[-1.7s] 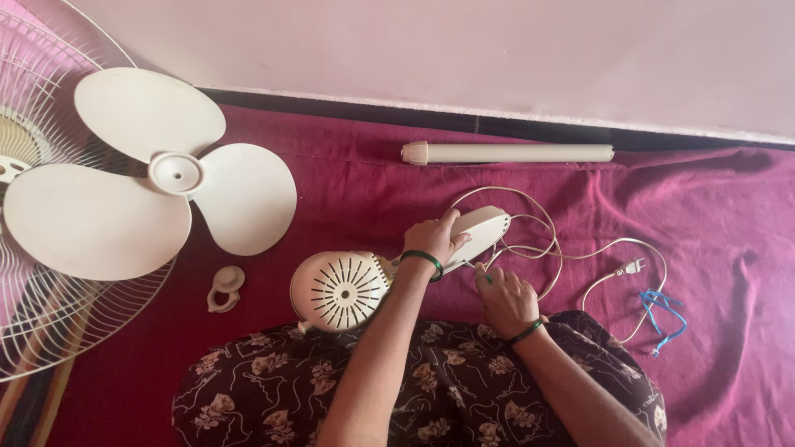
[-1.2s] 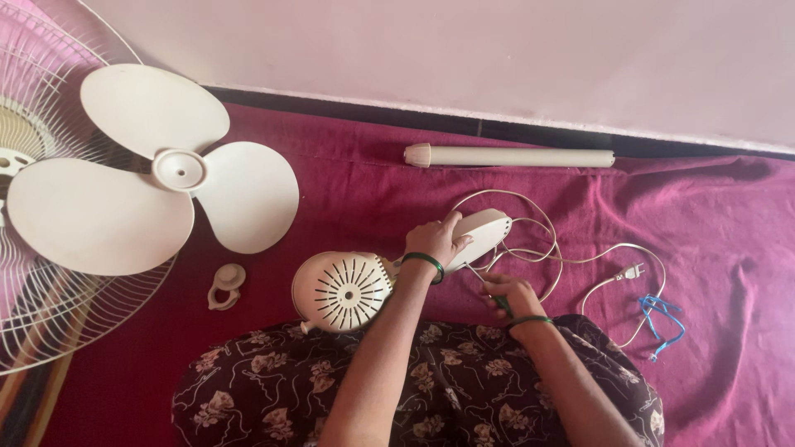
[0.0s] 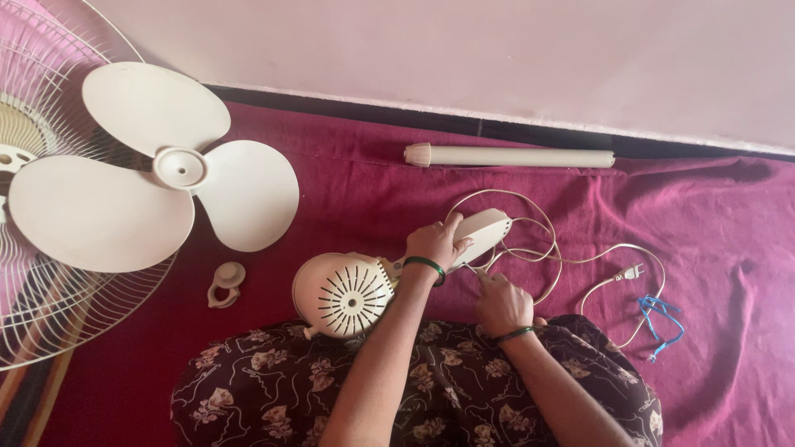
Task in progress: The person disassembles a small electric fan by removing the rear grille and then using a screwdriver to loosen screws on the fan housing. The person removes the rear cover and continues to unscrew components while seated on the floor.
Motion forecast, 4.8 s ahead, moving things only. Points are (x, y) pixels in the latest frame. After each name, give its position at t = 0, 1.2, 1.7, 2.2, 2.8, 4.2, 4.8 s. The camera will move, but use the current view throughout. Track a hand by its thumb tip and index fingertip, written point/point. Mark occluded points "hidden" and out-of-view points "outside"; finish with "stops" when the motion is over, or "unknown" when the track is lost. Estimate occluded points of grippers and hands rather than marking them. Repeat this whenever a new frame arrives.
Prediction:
green-handled screwdriver: (482, 278) (490, 272) (489, 269) (488, 276) (490, 263) (486, 264) (490, 276)
left hand: (472, 240)/(455, 221) (464, 227)/(457, 225) (467, 232)/(456, 223) (459, 243)/(451, 226) (458, 243)/(451, 228) (461, 244)/(472, 238) (468, 242)/(470, 243)
right hand: (490, 292)/(482, 274) (487, 274)/(486, 261) (488, 273)/(487, 260) (489, 265)/(476, 258) (487, 267)/(485, 243) (484, 268)/(481, 242) (490, 267)/(477, 263)

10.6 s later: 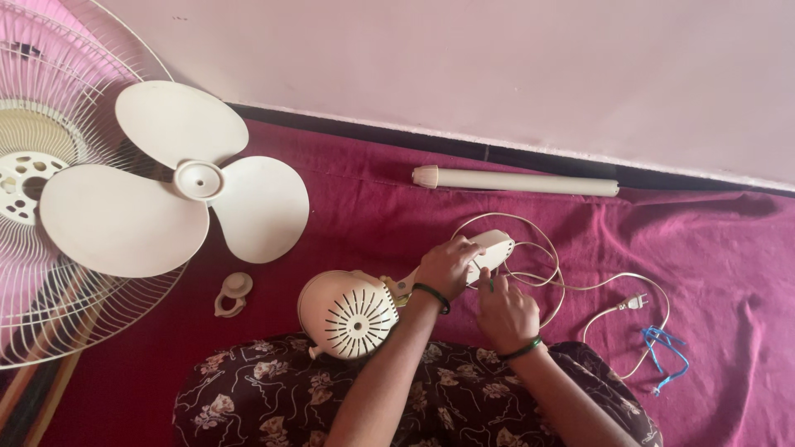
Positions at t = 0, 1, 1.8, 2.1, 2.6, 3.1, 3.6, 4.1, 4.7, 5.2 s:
left hand: (466, 258)/(480, 250) (469, 264)/(481, 255) (472, 258)/(477, 264) (473, 267)/(483, 257) (471, 260)/(478, 262) (473, 261)/(480, 261) (472, 262)/(482, 257) (470, 262)/(477, 264) (471, 260)/(483, 259) (473, 266)/(479, 269)
right hand: (489, 289)/(488, 268) (492, 286)/(492, 272) (499, 292)/(491, 283) (497, 291)/(494, 275) (496, 290)/(491, 269) (496, 292)/(488, 279) (498, 287)/(492, 268) (496, 291)/(485, 284) (495, 286)/(490, 267) (498, 286)/(488, 290)

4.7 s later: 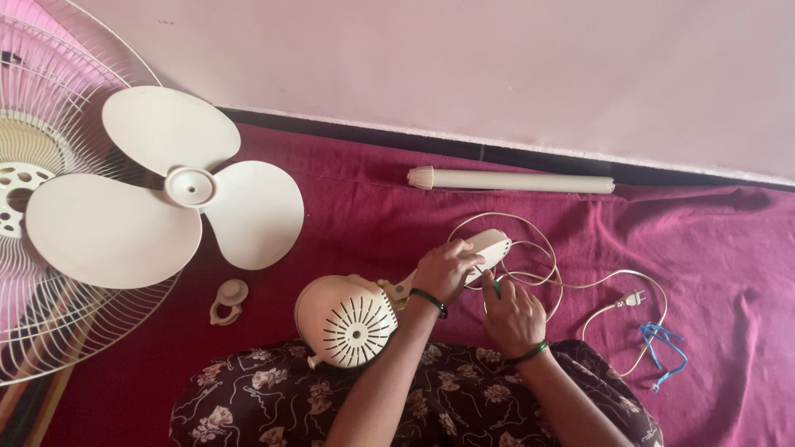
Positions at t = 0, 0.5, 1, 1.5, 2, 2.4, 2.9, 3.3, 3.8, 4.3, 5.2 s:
right hand: (493, 288)/(488, 268) (496, 287)/(486, 291) (493, 294)/(490, 275) (489, 289)/(491, 279) (490, 290)/(480, 282) (489, 293)/(490, 270) (498, 288)/(490, 280) (492, 288)/(485, 282) (491, 294)/(488, 277) (498, 292)/(488, 297) (487, 295)/(488, 278)

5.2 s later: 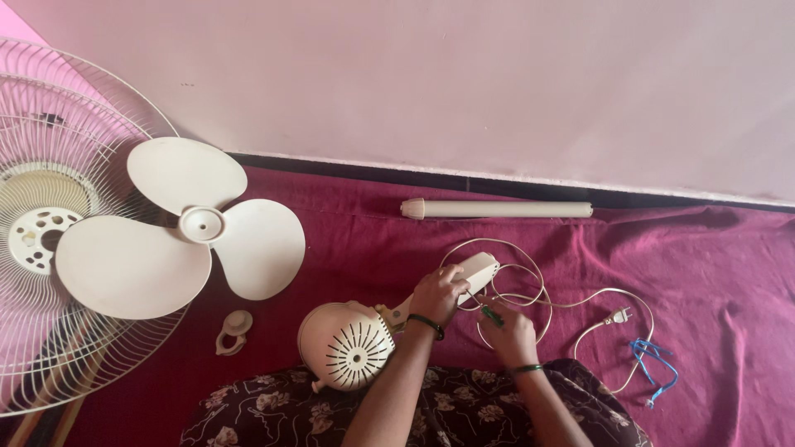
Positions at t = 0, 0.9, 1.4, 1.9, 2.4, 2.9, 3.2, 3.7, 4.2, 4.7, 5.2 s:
right hand: (481, 314)/(482, 297) (488, 312)/(479, 297) (492, 314)/(492, 298) (486, 312)/(486, 302) (489, 311)/(480, 295) (486, 307)/(478, 301) (483, 308)/(481, 296) (491, 300)/(480, 293) (487, 305)/(481, 301) stops

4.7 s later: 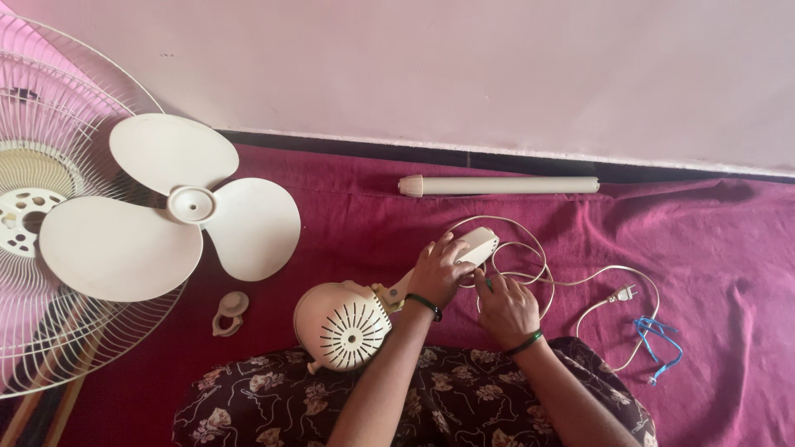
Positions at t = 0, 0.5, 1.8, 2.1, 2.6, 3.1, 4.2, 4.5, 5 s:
right hand: (486, 287)/(481, 271) (484, 287)/(471, 283) (490, 280)/(484, 273) (490, 281)/(477, 272) (487, 282)/(480, 277) (488, 281)/(483, 275) (499, 282)/(492, 284) (492, 283)/(496, 273) (488, 287)/(491, 275)

